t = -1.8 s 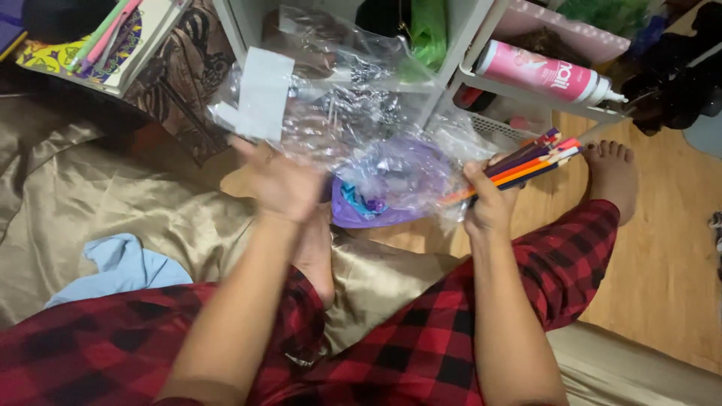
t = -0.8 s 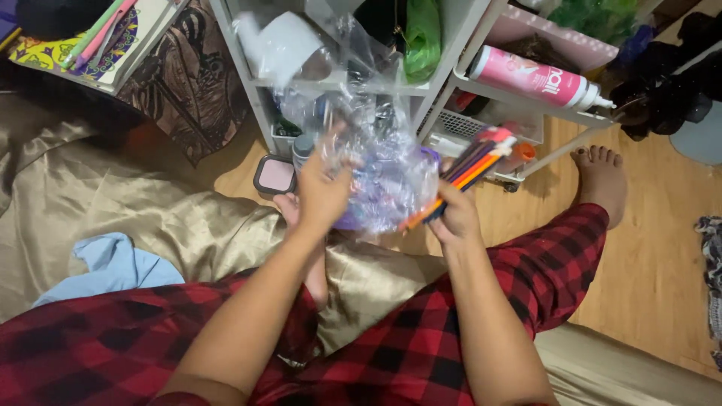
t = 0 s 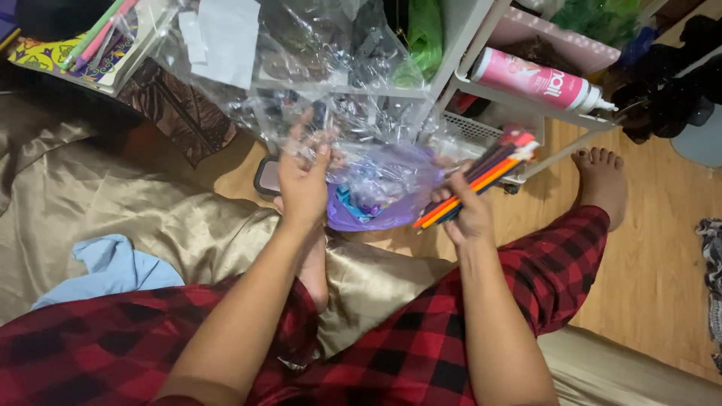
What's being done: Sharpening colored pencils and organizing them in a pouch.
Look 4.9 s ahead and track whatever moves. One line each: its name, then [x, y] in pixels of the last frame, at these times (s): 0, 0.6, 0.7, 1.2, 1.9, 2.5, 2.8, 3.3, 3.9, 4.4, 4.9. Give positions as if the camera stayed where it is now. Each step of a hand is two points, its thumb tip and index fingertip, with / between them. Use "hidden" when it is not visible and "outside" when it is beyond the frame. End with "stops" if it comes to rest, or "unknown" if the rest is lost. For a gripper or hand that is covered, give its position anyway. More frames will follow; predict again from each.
clear plastic bag: [310, 90] [252, 179] [255, 218] [221, 242] [349, 251] [406, 122] [397, 137] [428, 135] [446, 98] [437, 87] [454, 108]
white paper label: [226, 39] [155, 212] [168, 245] [153, 295] [350, 296] [397, 132] [390, 156] [426, 134] [425, 109] [417, 87] [456, 109]
bunch of colored pencils: [479, 178] [452, 180] [426, 178] [430, 180] [444, 181] [532, 151] [558, 165] [602, 160] [629, 70] [612, 72] [530, 133]
left hand: [329, 147]/[309, 113] [327, 195]/[369, 176] [367, 191]/[389, 187] [361, 185]/[364, 181] [346, 159]/[358, 165] [335, 145]/[346, 154] [325, 145]/[339, 153] [332, 144]/[346, 151] [361, 163]/[365, 155] [357, 157]/[368, 157] [364, 169]/[377, 145]
right hand: [456, 175]/[468, 170] [418, 188]/[434, 176] [395, 190]/[410, 181] [400, 191]/[413, 181] [424, 173]/[431, 171] [492, 154]/[517, 139] [517, 190]/[528, 163] [528, 164]/[563, 153] [585, 55]/[634, 50] [555, 61]/[592, 55] [489, 117]/[516, 114]

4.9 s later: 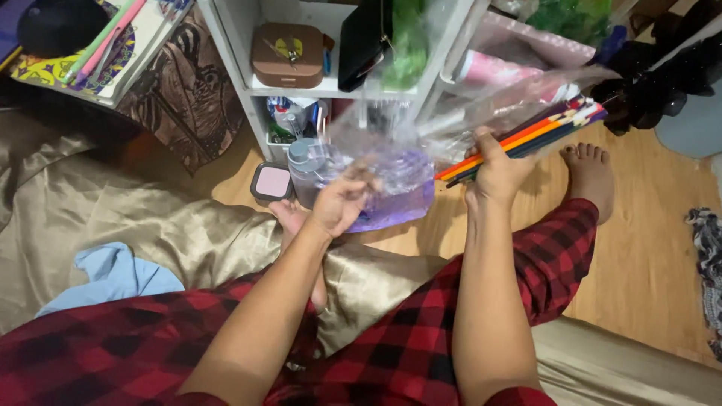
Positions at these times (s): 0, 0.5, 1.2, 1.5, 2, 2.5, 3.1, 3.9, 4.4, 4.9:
clear plastic bag: [446, 118] [449, 129] [484, 113] [487, 108] [454, 104] [160, 203] [190, 230] stops
white paper label: [446, 120] [446, 112] [356, 193] [359, 204] [354, 218] stops
bunch of colored pencils: [521, 141] [519, 145] [567, 171] [564, 170] [512, 171] [420, 168] [370, 182] [319, 228] [258, 202] [269, 202]
left hand: [358, 181]/[372, 157] [396, 154]/[405, 123] [345, 200]/[345, 197] [352, 217]/[349, 213] [324, 171]/[323, 159] outside [96, 264]/[81, 263] [327, 209]/[342, 207] [255, 176]/[263, 178] [266, 176]/[267, 176]
right hand: [480, 126]/[507, 122] [479, 133]/[501, 133] [543, 139]/[545, 143] [537, 143]/[538, 149] [487, 153]/[492, 155] [385, 178]/[401, 170] [341, 195]/[354, 181] [308, 239]/[306, 235] [284, 113]/[289, 90] outside

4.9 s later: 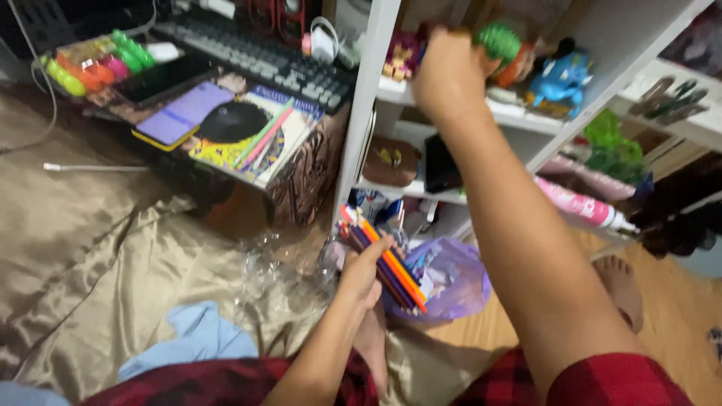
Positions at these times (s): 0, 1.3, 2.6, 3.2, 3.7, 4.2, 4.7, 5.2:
bunch of colored pencils: [384, 259] [369, 256] [377, 258] [443, 305] [542, 328] [529, 299] [547, 302] [538, 312]
red pencil sharpener: hidden hidden [393, 237] [452, 307] [587, 273] [556, 296] [551, 300] [497, 313]
left hand: [387, 239]/[385, 238] [376, 228]/[375, 227] [377, 230]/[371, 228] [449, 289]/[445, 283] [527, 333]/[516, 322] [493, 303]/[487, 294] [501, 330]/[497, 293] [494, 319]/[486, 295]
right hand: [423, 71]/[435, 48] [429, 109]/[429, 100] [434, 116]/[427, 107] [450, 313]/[454, 300] [593, 273]/[587, 276] [557, 291]/[554, 293] [554, 298]/[550, 298] [502, 303]/[492, 298]

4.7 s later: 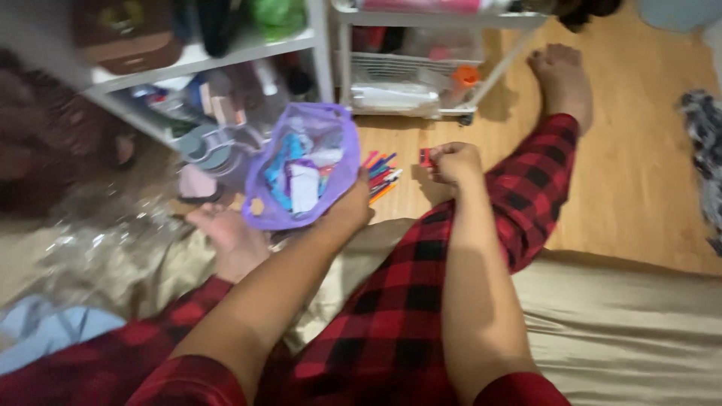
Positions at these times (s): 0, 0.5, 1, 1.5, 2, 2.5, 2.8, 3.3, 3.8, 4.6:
bunch of colored pencils: [378, 180] [324, 216] [222, 283] stops
red pencil sharpener: [426, 158] [307, 220] [238, 203] [238, 195] [236, 203] [225, 200] [229, 199] [229, 192] [219, 187] [271, 213]
left hand: [371, 214]/[360, 173] [296, 234]/[294, 201] [259, 210]/[260, 187] [248, 197]/[248, 177] [239, 220]/[239, 174] [229, 216]/[227, 172] [237, 213]/[230, 176] [238, 209]/[227, 171] [221, 200]/[220, 164] [271, 231]/[259, 196]
right hand: [435, 152]/[431, 153] [323, 202]/[318, 196] [387, 172]/[388, 169] [353, 203]/[346, 189] [350, 203]/[345, 191] [347, 200]/[346, 191] [348, 204]/[346, 197] [353, 213]/[349, 211] [317, 237]/[312, 230] [283, 204]/[281, 203]

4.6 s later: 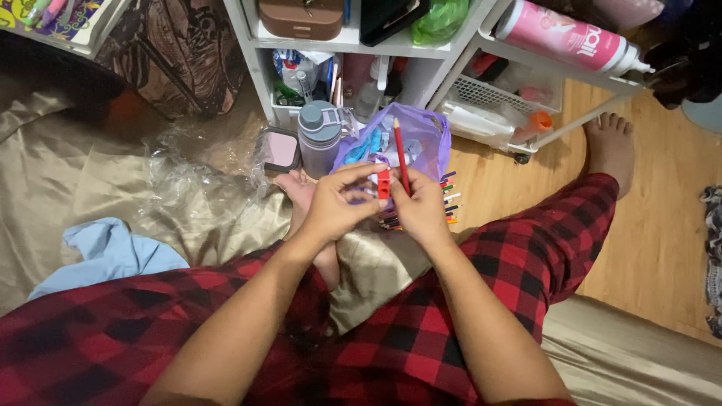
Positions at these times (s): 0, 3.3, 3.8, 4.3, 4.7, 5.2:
red pencil sharpener: [384, 184] [379, 173] stops
red colored pencil: [402, 160] [395, 230] [387, 202] [386, 191] stops
left hand: [378, 200]/[379, 167] [371, 174]/[382, 170] stops
right hand: [389, 180]/[385, 179] [389, 196]/[383, 211] [384, 197]/[376, 209] [385, 192]/[386, 199] [388, 188]/[390, 198] [379, 189]/[381, 199]

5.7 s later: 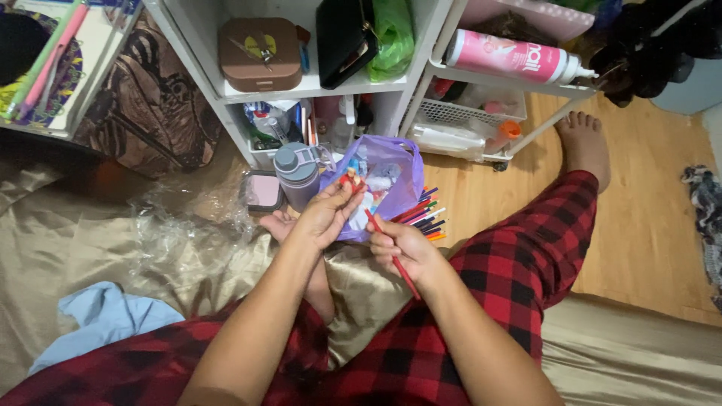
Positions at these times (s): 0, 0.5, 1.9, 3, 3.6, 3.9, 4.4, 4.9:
red pencil sharpener: [351, 183] [352, 185] [361, 194] [362, 198] [362, 195] [359, 192] [351, 185] [350, 182]
red colored pencil: [393, 255] [406, 246] [377, 212] [384, 244] [375, 211] [372, 208] [393, 251] [404, 242]
left hand: [351, 188]/[359, 180] [357, 198]/[356, 179] [363, 199]/[371, 191] [361, 200]/[373, 194] [359, 197]/[365, 189] [358, 197]/[366, 189] [352, 190]/[363, 179] [353, 191]/[353, 175]
right hand: [378, 217]/[373, 227] [394, 219]/[385, 229] [381, 212]/[376, 224] [374, 213]/[369, 227] [375, 208]/[377, 211] [376, 206]/[375, 215] [379, 215]/[374, 227] [394, 208]/[384, 226]

